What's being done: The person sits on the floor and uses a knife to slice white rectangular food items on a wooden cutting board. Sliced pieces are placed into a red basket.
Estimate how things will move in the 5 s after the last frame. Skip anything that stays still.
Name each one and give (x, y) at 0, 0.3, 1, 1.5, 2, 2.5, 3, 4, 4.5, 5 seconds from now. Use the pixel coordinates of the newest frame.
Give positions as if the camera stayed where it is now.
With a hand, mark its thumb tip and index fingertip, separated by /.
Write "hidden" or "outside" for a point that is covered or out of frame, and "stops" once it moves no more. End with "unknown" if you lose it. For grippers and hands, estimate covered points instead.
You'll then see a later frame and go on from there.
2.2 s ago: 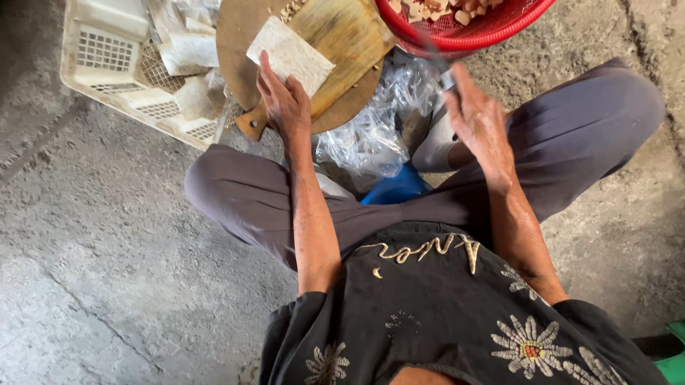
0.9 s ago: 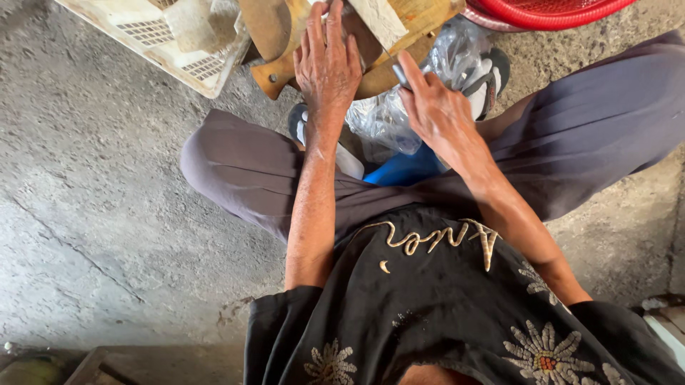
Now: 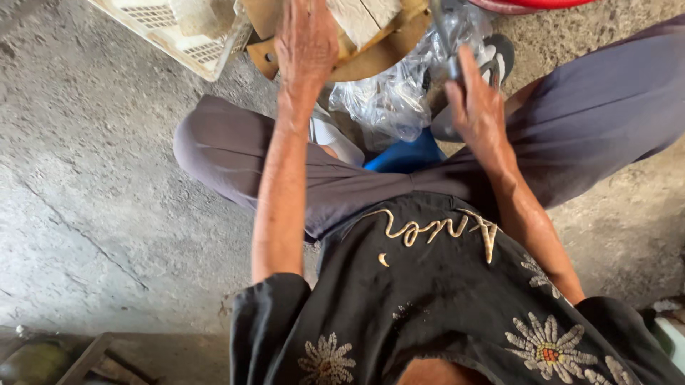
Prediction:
knife with dark handle: (442, 32) (442, 34) (424, 32) (413, 29) (425, 38) (420, 30) (401, 24) (418, 25) (403, 27) (400, 28)
white rectangular tempeh block: (359, 17) (367, 24) (344, 8) (340, 7) (339, 2) (335, 2) stops
left hand: (324, 15)/outside (340, 36)/(372, 4) (366, 19)/outside (356, 21)/outside (350, 16)/outside (353, 16)/outside (352, 15)/outside stops
right hand: (446, 86)/(460, 52) (447, 77)/(463, 43) (437, 79)/(446, 38) (431, 79)/(436, 38) (443, 89)/(450, 50) (442, 83)/(445, 47) (424, 72)/(427, 35) (444, 88)/(447, 50) (432, 80)/(433, 42) (426, 83)/(427, 44)

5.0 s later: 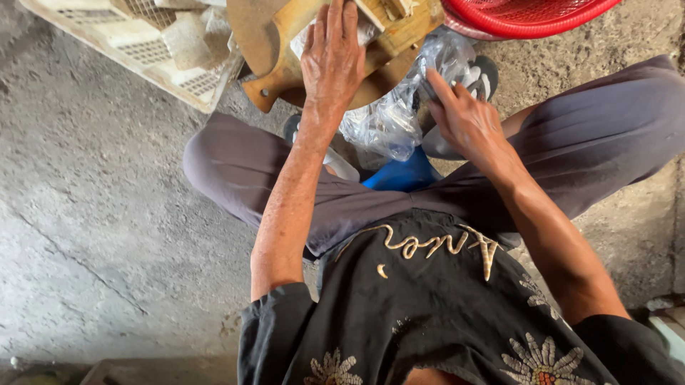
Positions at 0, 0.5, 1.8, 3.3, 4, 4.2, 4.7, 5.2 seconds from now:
knife with dark handle: (404, 53) (411, 64) (484, 20) (409, 49) (429, 36) (426, 35) (409, 50) (411, 61)
white rectangular tempeh block: (334, 29) (336, 30) (339, 31) (348, 14) (355, 15) (355, 15) (341, 19) (342, 22)
left hand: (357, 44)/outside (356, 44)/(347, 3) (365, 49)/(350, 3) (363, 34)/outside (306, 24)/outside (344, 17)/outside (358, 40)/outside (345, 34)/outside
right hand: (429, 106)/(431, 68) (445, 118)/(446, 80) (477, 63)/(491, 31) (437, 111)/(446, 73) (439, 100)/(453, 62) (444, 96)/(459, 58) (437, 112)/(444, 75) (441, 113)/(444, 73)

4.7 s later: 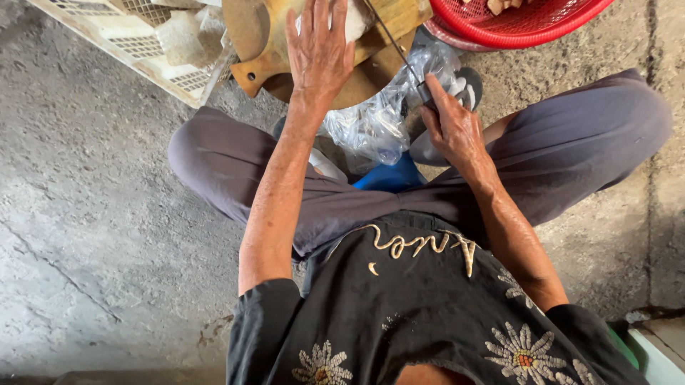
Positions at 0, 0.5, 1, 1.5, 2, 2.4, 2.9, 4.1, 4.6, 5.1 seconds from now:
knife with dark handle: (399, 51) (401, 62) (410, 51) (386, 40) (396, 58) (397, 47) (382, 43) (401, 59) (389, 52) (377, 48)
left hand: (350, 42)/outside (337, 34)/outside (342, 38)/outside (343, 39)/outside (340, 37)/outside (348, 40)/outside stops
right hand: (425, 112)/(432, 76) (428, 113)/(432, 75) (432, 103)/(439, 67) (415, 96)/(418, 60) (426, 112)/(430, 75) (427, 106)/(431, 67) (410, 97)/(412, 60) (431, 114)/(435, 78) (419, 103)/(422, 65) (405, 97)/(406, 61)

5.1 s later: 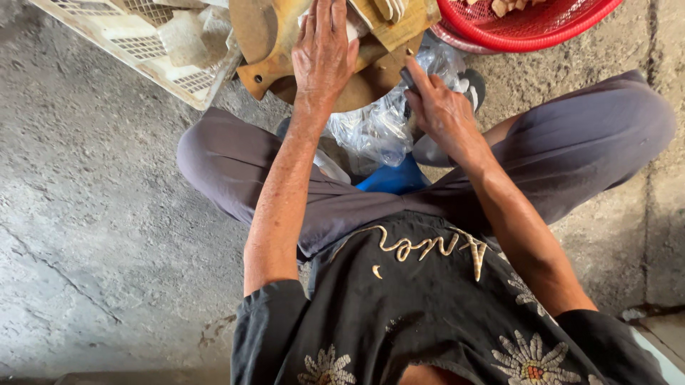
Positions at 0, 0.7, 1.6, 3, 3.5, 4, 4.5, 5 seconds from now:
knife with dark handle: (384, 47) (406, 60) (402, 58) (401, 47) (376, 47) (389, 64) (496, 19) (406, 58)
white rectangular tempeh block: (331, 24) (340, 23) (344, 21) (338, 25) (334, 28) (335, 26) (332, 31) (345, 16)
left hand: (355, 39)/outside (348, 44)/outside (352, 45)/(337, 0) (353, 41)/(333, 6) (354, 42)/outside (349, 40)/(331, 5) (348, 50)/(328, 11) (354, 38)/outside
right hand: (411, 98)/(414, 62) (432, 116)/(436, 81) (432, 114)/(435, 77) (429, 112)/(432, 75) (406, 99)/(408, 62) (422, 116)/(424, 79) (472, 57)/(484, 35) (432, 117)/(439, 80)

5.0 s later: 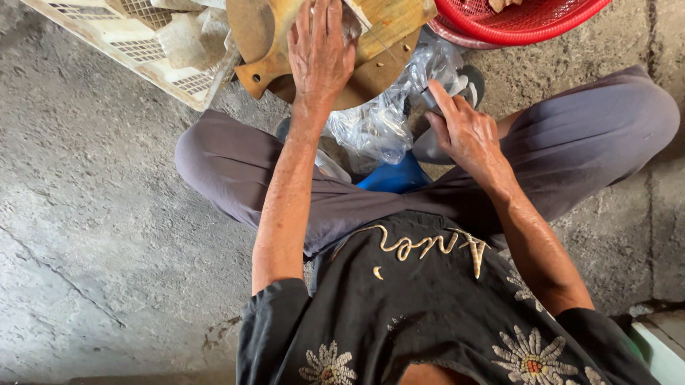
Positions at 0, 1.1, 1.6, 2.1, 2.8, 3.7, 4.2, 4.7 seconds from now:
knife with dark handle: (400, 60) (388, 55) (412, 45) (369, 39) (376, 51) (387, 57) (398, 41) (366, 44)
white rectangular tempeh block: (340, 21) (340, 22) (339, 27) (334, 29) (336, 28) (339, 30) (334, 29) (327, 32)
right hand: (429, 117)/(434, 80) (421, 107)/(420, 72) (435, 106)/(439, 71) (396, 88)/(399, 52) (406, 98)/(406, 62) (415, 105)/(415, 69) (427, 101)/(429, 67) (399, 91)/(398, 55)

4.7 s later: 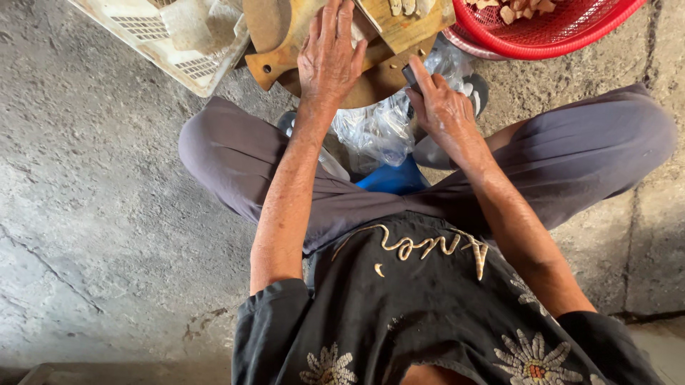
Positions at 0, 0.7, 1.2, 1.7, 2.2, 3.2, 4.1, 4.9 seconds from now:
knife with dark handle: (385, 43) (389, 48) (409, 64) (399, 52) (418, 48) (413, 48) (396, 64) (398, 62)
left hand: (362, 40)/outside (363, 41)/(347, 1) (363, 40)/(347, 4) (364, 39)/outside (349, 32)/(340, 2) (351, 35)/(341, 5) (347, 33)/(333, 8) (342, 33)/(333, 11)
right hand: (413, 95)/(417, 59) (417, 101)/(421, 64) (440, 124)/(447, 88) (428, 94)/(434, 64) (441, 109)/(450, 74) (432, 111)/(441, 76) (427, 124)/(434, 90) (430, 121)/(437, 87)

